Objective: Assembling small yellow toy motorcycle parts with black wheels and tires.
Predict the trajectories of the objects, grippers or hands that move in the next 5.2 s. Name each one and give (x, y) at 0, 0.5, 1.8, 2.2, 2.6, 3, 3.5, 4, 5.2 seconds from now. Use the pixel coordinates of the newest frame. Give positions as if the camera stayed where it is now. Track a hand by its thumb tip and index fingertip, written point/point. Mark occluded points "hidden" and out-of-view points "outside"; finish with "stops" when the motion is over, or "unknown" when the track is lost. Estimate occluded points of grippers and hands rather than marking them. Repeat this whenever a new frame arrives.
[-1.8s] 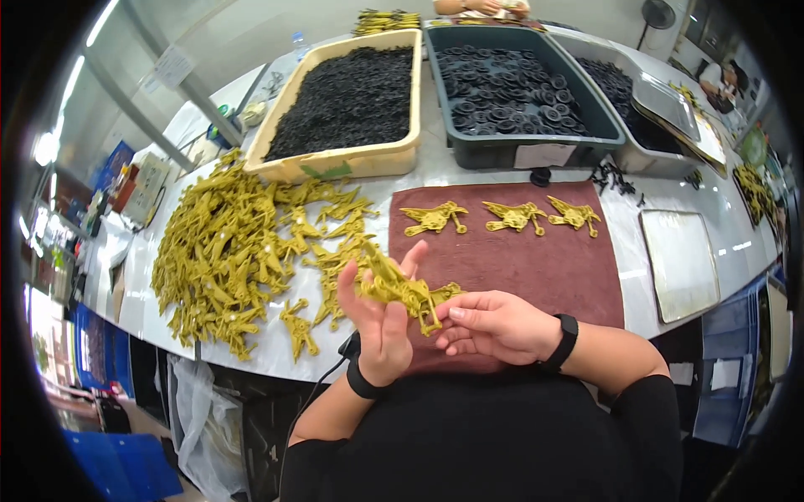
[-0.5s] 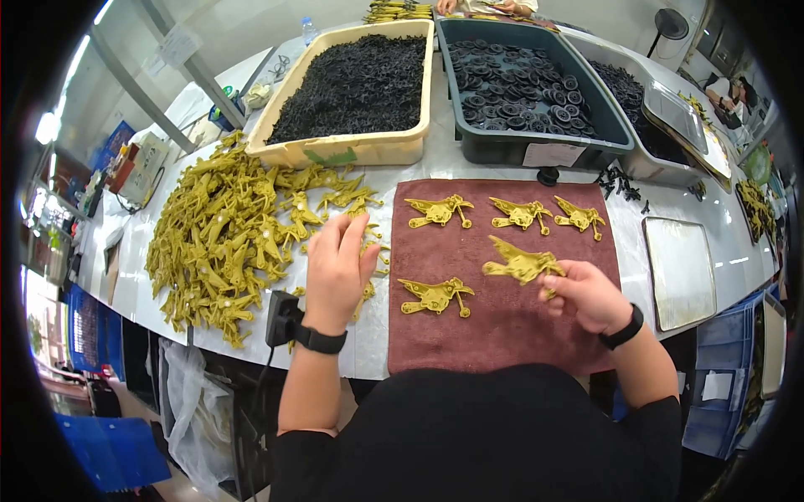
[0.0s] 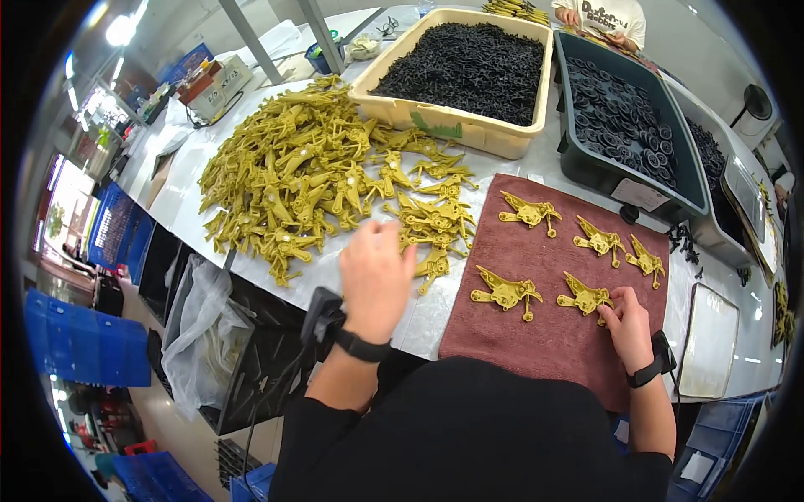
yellow toy motorcycle frame half: (506, 292) (506, 292) (506, 292) (506, 292) (506, 292) (506, 292) (506, 292) (506, 292) (507, 273)
yellow toy motorcycle frame half: hidden (395, 259) (638, 311) (636, 322) (643, 323) stops
yellow toy motorcycle frame half: hidden hidden hidden hidden (350, 185) (360, 183) (508, 312) (515, 334) (505, 328)
left hand: (418, 254)/(397, 223) (392, 282)/(380, 237) (424, 253)/(414, 213) (432, 250)/(409, 210) (364, 199)/(339, 191) (366, 199)/(357, 192) (488, 309)/(488, 293) (518, 363)/(528, 306) (481, 342)/(502, 317)
right hand: (605, 312)/(616, 297) (591, 306)/(584, 303) (640, 327)/(639, 322) (654, 330)/(665, 321) (647, 303)/(651, 300) (623, 295)/(622, 287) (540, 331)/(524, 331) (514, 337)/(510, 335) (516, 285)/(511, 258)

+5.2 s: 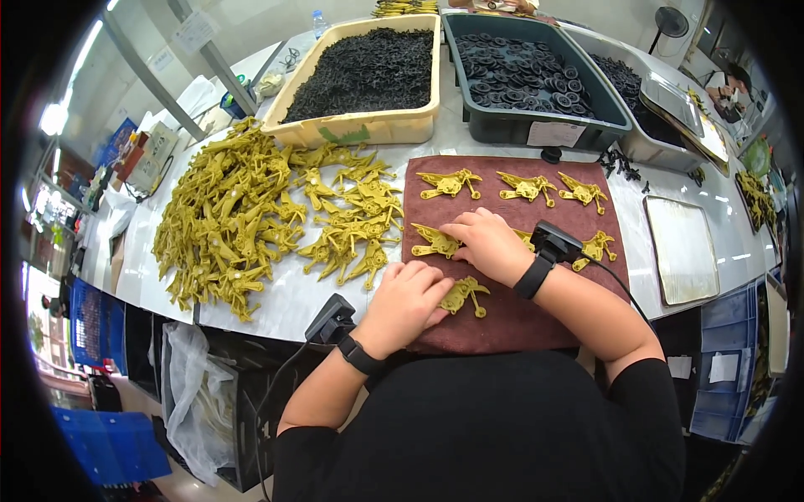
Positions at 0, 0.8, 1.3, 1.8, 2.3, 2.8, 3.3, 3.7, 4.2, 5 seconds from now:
yellow toy motorcycle frame half: (459, 295) (440, 293) stops
yellow toy motorcycle frame half: hidden hidden (292, 205) (320, 177) (429, 202) (480, 286) (517, 296) (516, 295) (520, 294) (527, 290)
yellow toy motorcycle frame half: hidden hidden hidden hidden hidden (418, 237) (418, 237) (416, 246) (498, 277) (579, 272)
left hand: (442, 317)/(452, 286) (380, 265)/(374, 245) (304, 217)/(293, 207) (316, 198)/(299, 177) (438, 249)/(429, 193) (473, 304)/(459, 243) (358, 225)/(352, 192) (400, 259)/(426, 246) (445, 285)/(487, 250) (383, 259)/(373, 212)
right hand: (459, 254)/(446, 230) (535, 254)/(528, 222) (535, 260)/(531, 246) (482, 246)/(478, 235) (441, 229)/(435, 231) (493, 296)/(489, 304) (549, 296)/(550, 293) (544, 278)/(551, 270) (499, 304)/(488, 308) (587, 297)/(583, 306)

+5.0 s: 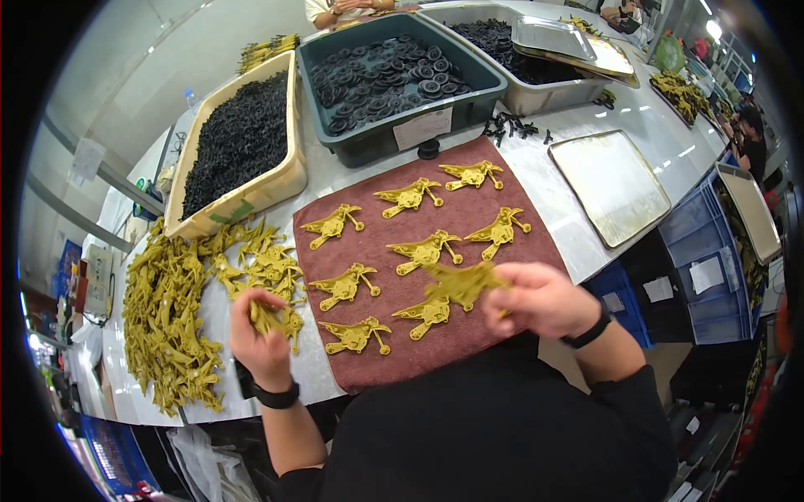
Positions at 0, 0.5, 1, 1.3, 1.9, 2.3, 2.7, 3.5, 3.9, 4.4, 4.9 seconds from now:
yellow toy motorcycle frame half: (465, 282) (514, 282) stops
small black toy handlebar: hidden hidden hidden hidden hidden hidden hidden (500, 141) (492, 144) (480, 159) (479, 163)
left hand: (277, 334)/(260, 291) (313, 300)/(292, 269) (431, 333)/(444, 301) (428, 331)/(446, 302) (341, 281)/(345, 266) (340, 283)/(346, 269) (342, 278)/(344, 265) (389, 266)/(398, 249) (484, 213)/(485, 185) (491, 212)/(486, 187) (492, 213)/(487, 189)
right hand: (495, 297)/(496, 306) (548, 260)/(553, 255) (511, 239)/(492, 215) (503, 235)/(489, 205) (524, 122)/(519, 117) (442, 150)/(438, 143) (445, 150)/(445, 140) (508, 148)/(504, 140) (497, 145)/(496, 139) (489, 164)/(487, 158) (490, 167)/(489, 163)

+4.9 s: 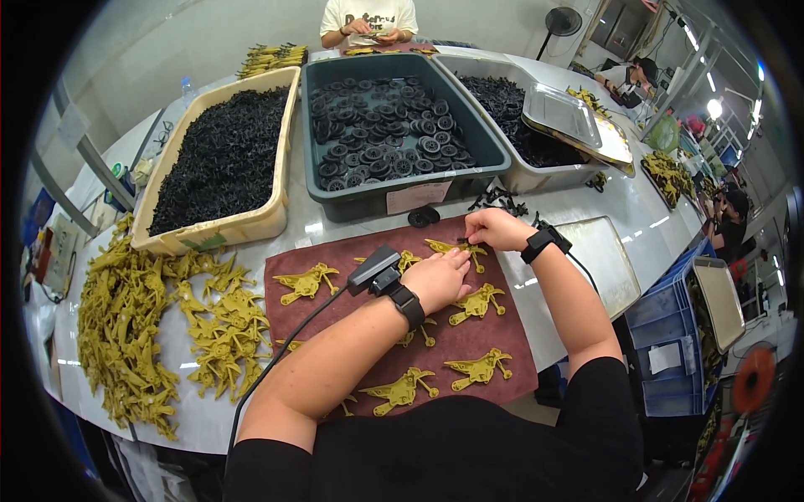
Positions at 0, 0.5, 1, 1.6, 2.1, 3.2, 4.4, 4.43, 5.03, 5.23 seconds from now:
small black toy handlebar: hidden hidden hidden hidden (519, 207) (479, 285) stops
left hand: (467, 291)/(465, 264) (465, 290)/(465, 265) (465, 290)/(466, 265) (461, 287)/(465, 264) (461, 287)/(466, 265) (474, 339)/(482, 313) (470, 337)/(480, 313) (470, 337)/(479, 313) (428, 319)/(417, 275) (414, 314)/(402, 271)
right hand: (471, 242)/(471, 237) (472, 242)/(473, 238) (472, 241)/(473, 237) (496, 219)/(489, 213) (521, 209)/(522, 203) (493, 283)/(484, 278) (499, 272)/(487, 267) (506, 263)/(490, 258) (530, 208)/(536, 207) (519, 202)/(525, 200)

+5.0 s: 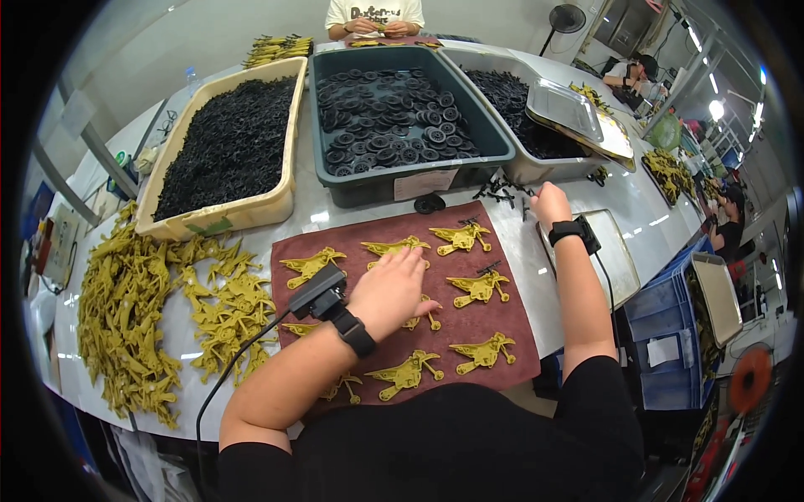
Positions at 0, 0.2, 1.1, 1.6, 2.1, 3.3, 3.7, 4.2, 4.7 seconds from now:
small black toy handlebar: (530, 192) (520, 191) (408, 232) stops
small black toy handlebar: hidden hidden hidden hidden (517, 213) (413, 291) stops
small black toy handlebar: hidden hidden hidden hidden hidden hidden hidden (525, 194) (353, 245)
left hand: (433, 305)/(423, 260) (420, 300)/(408, 257) (427, 303)/(408, 255) (428, 297)/(407, 252) (416, 296)/(404, 257) (423, 355)/(413, 324) (420, 355)/(415, 319) (389, 334)/(384, 297) (343, 302)/(323, 263)
right hand: (534, 199)/(539, 199) (522, 193)/(528, 191) (418, 227)/(414, 224) (413, 228)/(410, 227) (523, 211)/(518, 213) (424, 288)/(421, 285) (437, 266)/(431, 265) (527, 200)/(525, 186) (369, 242)/(371, 236)

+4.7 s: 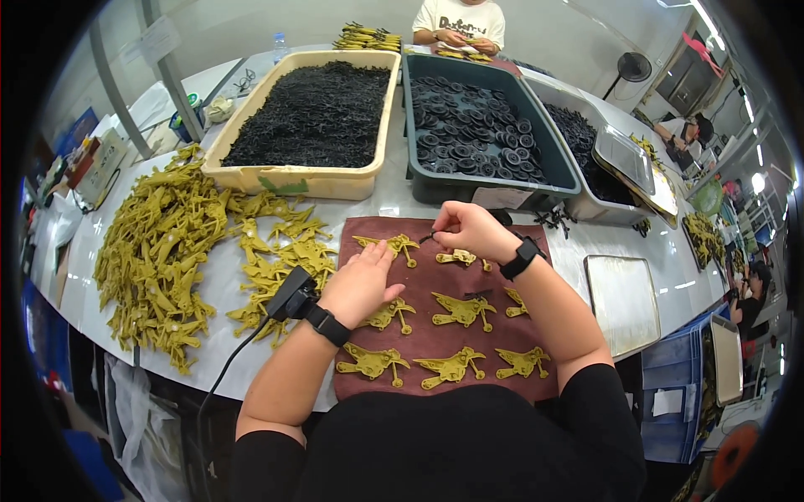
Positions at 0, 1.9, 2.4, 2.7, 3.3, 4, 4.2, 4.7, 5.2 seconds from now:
small black toy handlebar: (427, 237) (393, 233) stops
small black toy handlebar: hidden hidden hidden hidden (473, 230) (389, 292) (383, 292) (393, 293) (393, 293)
left hand: (400, 290)/(389, 249) (399, 288)/(388, 250) (399, 288)/(388, 251) (395, 285)/(388, 249) (405, 361)/(395, 328) (402, 353)/(391, 318) (400, 353)/(389, 318) (388, 351)/(385, 319) (395, 396)/(398, 369)
right hand: (439, 239)/(442, 234) (404, 232)/(394, 231) (413, 227)/(398, 221) (525, 215)/(519, 210) (476, 237)/(474, 226) (405, 290)/(397, 288) (400, 292)/(392, 290) (465, 257)/(457, 249) (564, 225)/(568, 223)

